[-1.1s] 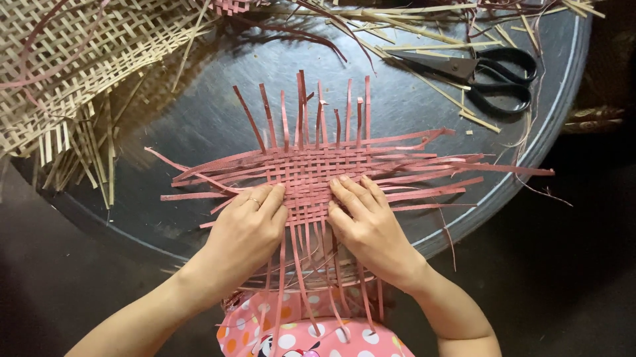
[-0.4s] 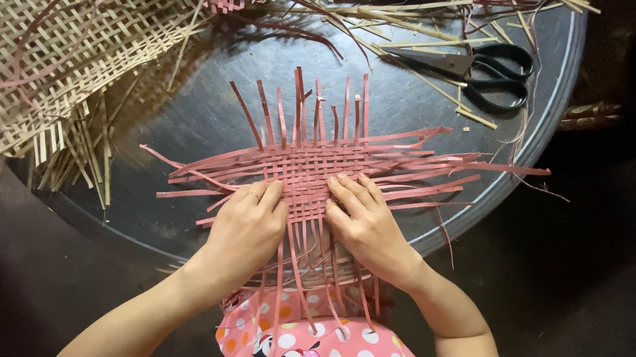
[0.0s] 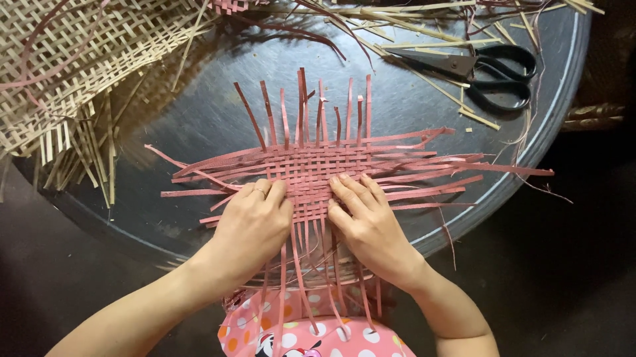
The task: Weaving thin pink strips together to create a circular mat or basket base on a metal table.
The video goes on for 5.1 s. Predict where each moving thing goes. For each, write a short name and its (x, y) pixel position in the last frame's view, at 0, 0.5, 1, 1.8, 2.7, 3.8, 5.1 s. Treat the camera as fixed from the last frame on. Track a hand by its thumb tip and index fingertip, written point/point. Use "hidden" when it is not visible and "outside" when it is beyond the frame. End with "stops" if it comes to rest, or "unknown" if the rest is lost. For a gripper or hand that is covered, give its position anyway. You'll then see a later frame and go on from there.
left hand: (286, 211)/(282, 212) (286, 215)/(283, 212) (282, 207)/(279, 205) (280, 205)/(283, 201) (304, 220)/(285, 183) (272, 213)/(271, 178) (258, 208)/(270, 180)
right hand: (328, 213)/(329, 204) (329, 215)/(328, 206) (324, 212)/(326, 200) (327, 210)/(327, 198) (326, 207)/(328, 170) (297, 227)/(292, 174) (294, 228)/(289, 175)

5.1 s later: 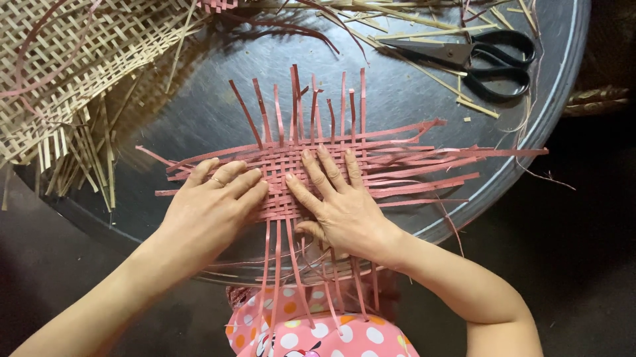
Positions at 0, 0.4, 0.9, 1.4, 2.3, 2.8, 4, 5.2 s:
left hand: (256, 212)/(268, 183) (265, 212)/(271, 182) (277, 210)/(277, 181) (280, 208)/(279, 179) (271, 209)/(275, 197) (273, 209)/(276, 198) (344, 177)/(379, 156) (344, 178)/(352, 175)
right hand: (293, 230)/(286, 178) (294, 230)/(286, 177) (295, 230)/(288, 178) (294, 229)/(287, 177) (293, 229)/(285, 178) (292, 228)/(284, 177) (333, 226)/(357, 197) (335, 223)/(352, 207)

